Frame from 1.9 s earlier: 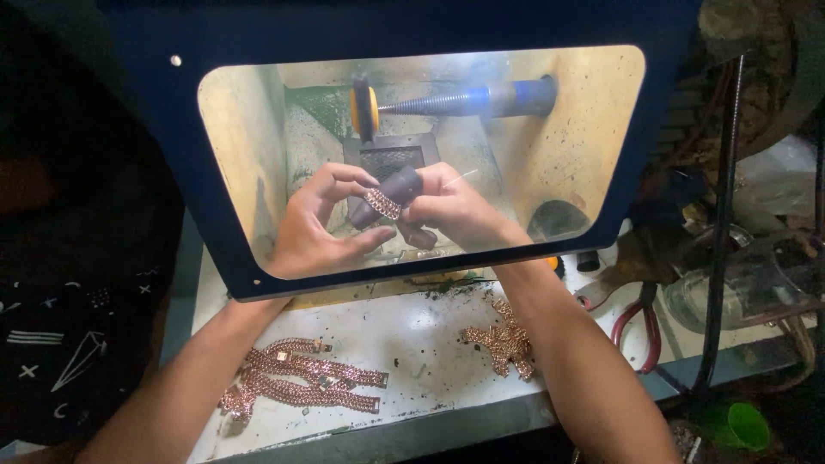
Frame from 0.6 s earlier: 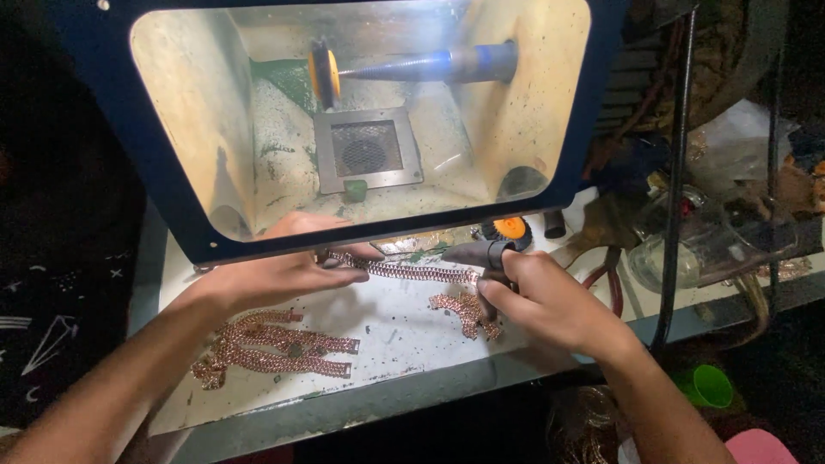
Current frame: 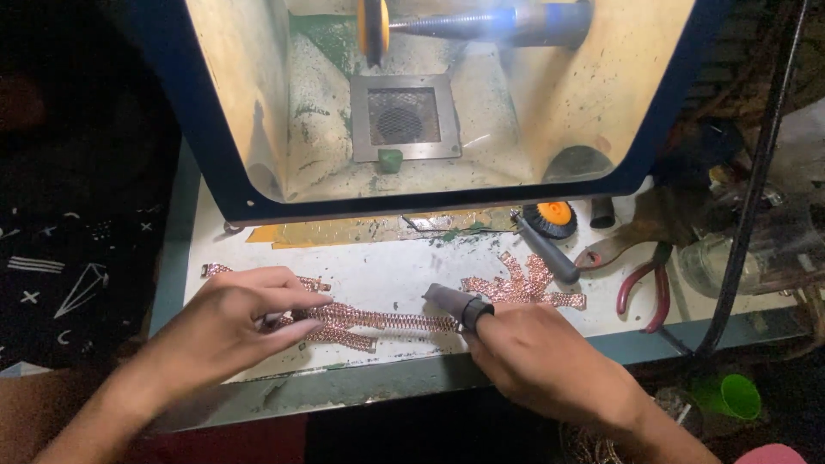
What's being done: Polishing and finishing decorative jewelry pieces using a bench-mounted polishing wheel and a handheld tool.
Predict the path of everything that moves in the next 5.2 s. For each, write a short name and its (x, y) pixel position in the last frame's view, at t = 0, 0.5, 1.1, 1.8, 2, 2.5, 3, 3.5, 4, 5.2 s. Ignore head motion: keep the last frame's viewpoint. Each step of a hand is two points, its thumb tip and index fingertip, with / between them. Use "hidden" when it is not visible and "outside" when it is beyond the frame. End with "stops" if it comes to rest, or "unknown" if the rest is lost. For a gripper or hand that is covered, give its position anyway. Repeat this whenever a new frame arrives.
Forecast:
rose-gold chain bracelet: (384, 320) (391, 326) (393, 327) (405, 242) (379, 167) (377, 78) (388, 75) (371, 74) (366, 90) (379, 74)
left hand: (319, 334)/(336, 303) (314, 336)/(327, 305) (320, 337)/(324, 308) (358, 226)/(359, 202) (367, 169)/(359, 154) (368, 71)/(359, 63) (365, 63)/(356, 57) (340, 69)/(338, 56) (339, 89)/(345, 73) (341, 66)/(343, 58)
right hand: (470, 341)/(494, 346) (472, 344)/(453, 306) (472, 345)/(472, 330) (417, 215)/(421, 218) (392, 174)/(382, 172) (393, 71)/(408, 93) (403, 76)/(435, 95) (388, 79)/(412, 100) (395, 101)/(366, 87) (397, 84)/(413, 97)

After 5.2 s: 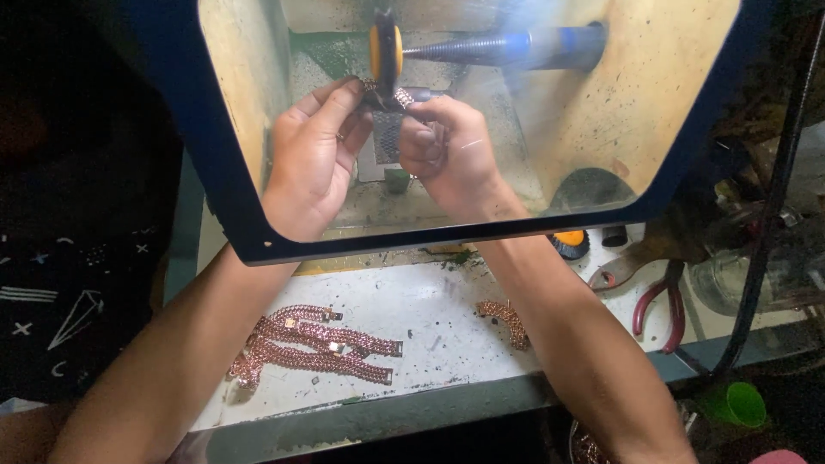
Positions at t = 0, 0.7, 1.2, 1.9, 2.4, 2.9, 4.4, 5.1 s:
rose-gold chain bracelet: (392, 95) (376, 106) (393, 99) (383, 99) (395, 113) (399, 99) (376, 96) (393, 112)
left hand: (352, 88)/(353, 79) (343, 93)/(346, 86) (374, 96)/(369, 97) (346, 102)/(333, 88) (375, 116)/(368, 107) (358, 96)/(357, 87) (348, 95)/(346, 82) (380, 114)/(369, 106)
right hand: (411, 106)/(427, 119) (403, 122)/(388, 125) (412, 95)/(401, 113) (396, 108)/(396, 120) (403, 117)/(398, 128) (417, 105)/(417, 116) (398, 112)/(382, 117) (407, 109)/(396, 124)

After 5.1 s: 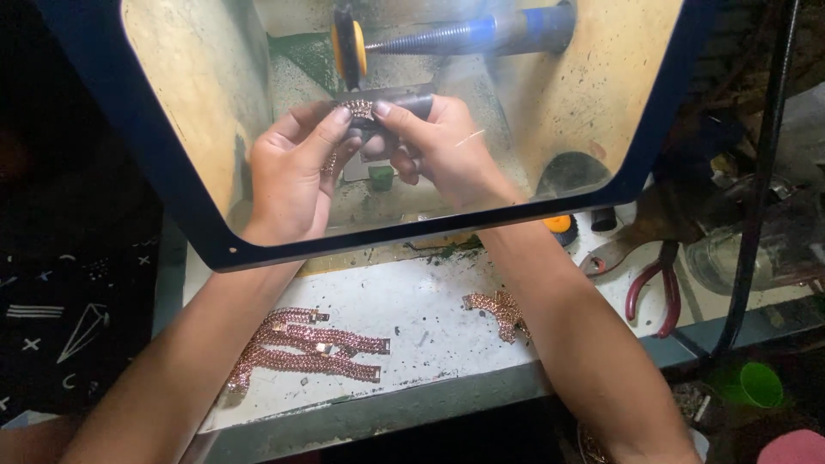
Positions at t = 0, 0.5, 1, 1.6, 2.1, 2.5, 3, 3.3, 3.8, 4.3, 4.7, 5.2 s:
rose-gold chain bracelet: (358, 110) (336, 90) (372, 145) (354, 311) (316, 364) (315, 357) stops
rose-gold chain bracelet: hidden hidden hidden hidden hidden hidden (493, 305) (508, 311) (485, 323) (490, 322) (478, 339) (461, 351)
rose-gold chain bracelet: hidden hidden hidden hidden hidden hidden hidden hidden (521, 321) (573, 335) (572, 319) (466, 295)
left hand: (347, 112)/(338, 105) (332, 87)/(324, 83) (362, 144)/(357, 142) (277, 338)/(298, 323) (243, 381)/(247, 365) (229, 379)/(229, 367) (421, 371)/(418, 345) (524, 333)/(494, 323) (481, 349)/(478, 331) (502, 347)/(493, 334) (489, 352)/(481, 334) (464, 363)/(461, 342)
right hand: (373, 106)/(365, 121) (367, 82)/(369, 109) (385, 138)/(384, 138) (414, 307)/(392, 285) (418, 369)/(410, 346) (524, 336)/(535, 315) (544, 340)/(587, 284) (540, 346)/(586, 280) (535, 341)/(554, 320) (618, 329)/(640, 324) (594, 322)/(636, 278) (524, 340)/(544, 280)

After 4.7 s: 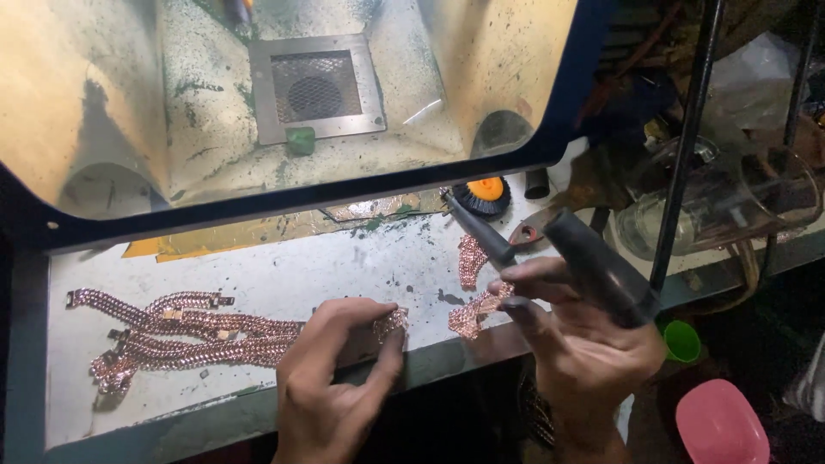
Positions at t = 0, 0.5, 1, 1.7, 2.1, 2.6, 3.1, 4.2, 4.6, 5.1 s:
rose-gold chain bracelet: (391, 322) (373, 335) (406, 401) (384, 387) (369, 359) (323, 240) (332, 240) stops
rose-gold chain bracelet: (490, 296) (382, 273) (382, 273) (382, 273) (382, 273) (382, 273) (385, 275) (341, 280) (332, 262) (330, 260)
left hand: (401, 335)/(393, 316) (374, 348)/(373, 325) (408, 413)/(413, 376) (314, 403)/(322, 384) (269, 388)/(287, 364) (240, 287)/(270, 254) (320, 274)/(343, 267) (257, 292)/(267, 283) (252, 275)/(253, 268) (256, 293)/(246, 285)
right hand: (508, 299)/(552, 251) (439, 320)/(461, 256) (440, 402)/(463, 363) (470, 369)/(443, 346) (451, 361)/(465, 335) (425, 256)/(421, 253) (414, 281)/(411, 241) (419, 271)/(409, 221) (406, 260)/(396, 199) (421, 265)/(420, 247)

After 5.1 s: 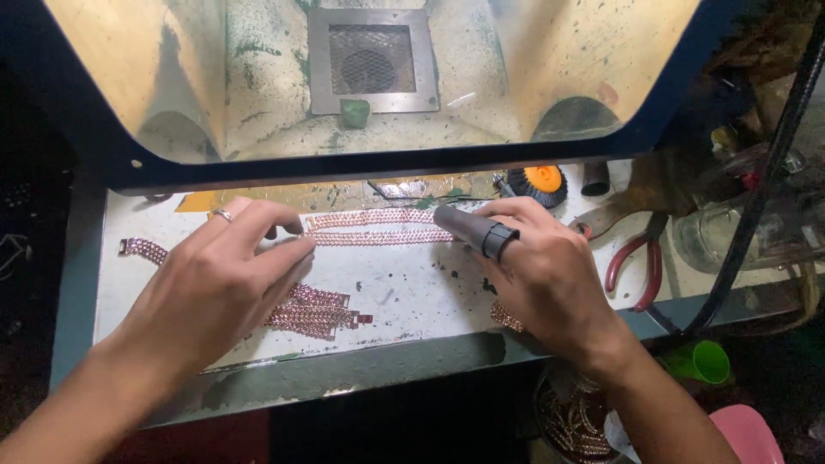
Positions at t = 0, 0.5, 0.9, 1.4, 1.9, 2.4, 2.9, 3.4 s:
rose-gold chain bracelet: (507, 318) (502, 313) (502, 311) (491, 310) (480, 303) (453, 286) (426, 330) (405, 304)
left hand: (308, 262)/(300, 253) (385, 323)/(405, 296) (505, 330)/(507, 296) (479, 323)/(483, 310) (434, 299)/(454, 284) (421, 330)/(448, 317) (349, 356)/(373, 337) (323, 326)/(335, 288)
right hand: (474, 252)/(475, 234) (520, 332)/(528, 288) (499, 322)/(526, 300) (513, 342)/(515, 288) (492, 345)/(509, 280) (477, 272)/(493, 236) (499, 317)/(477, 268) (487, 298)/(492, 245)

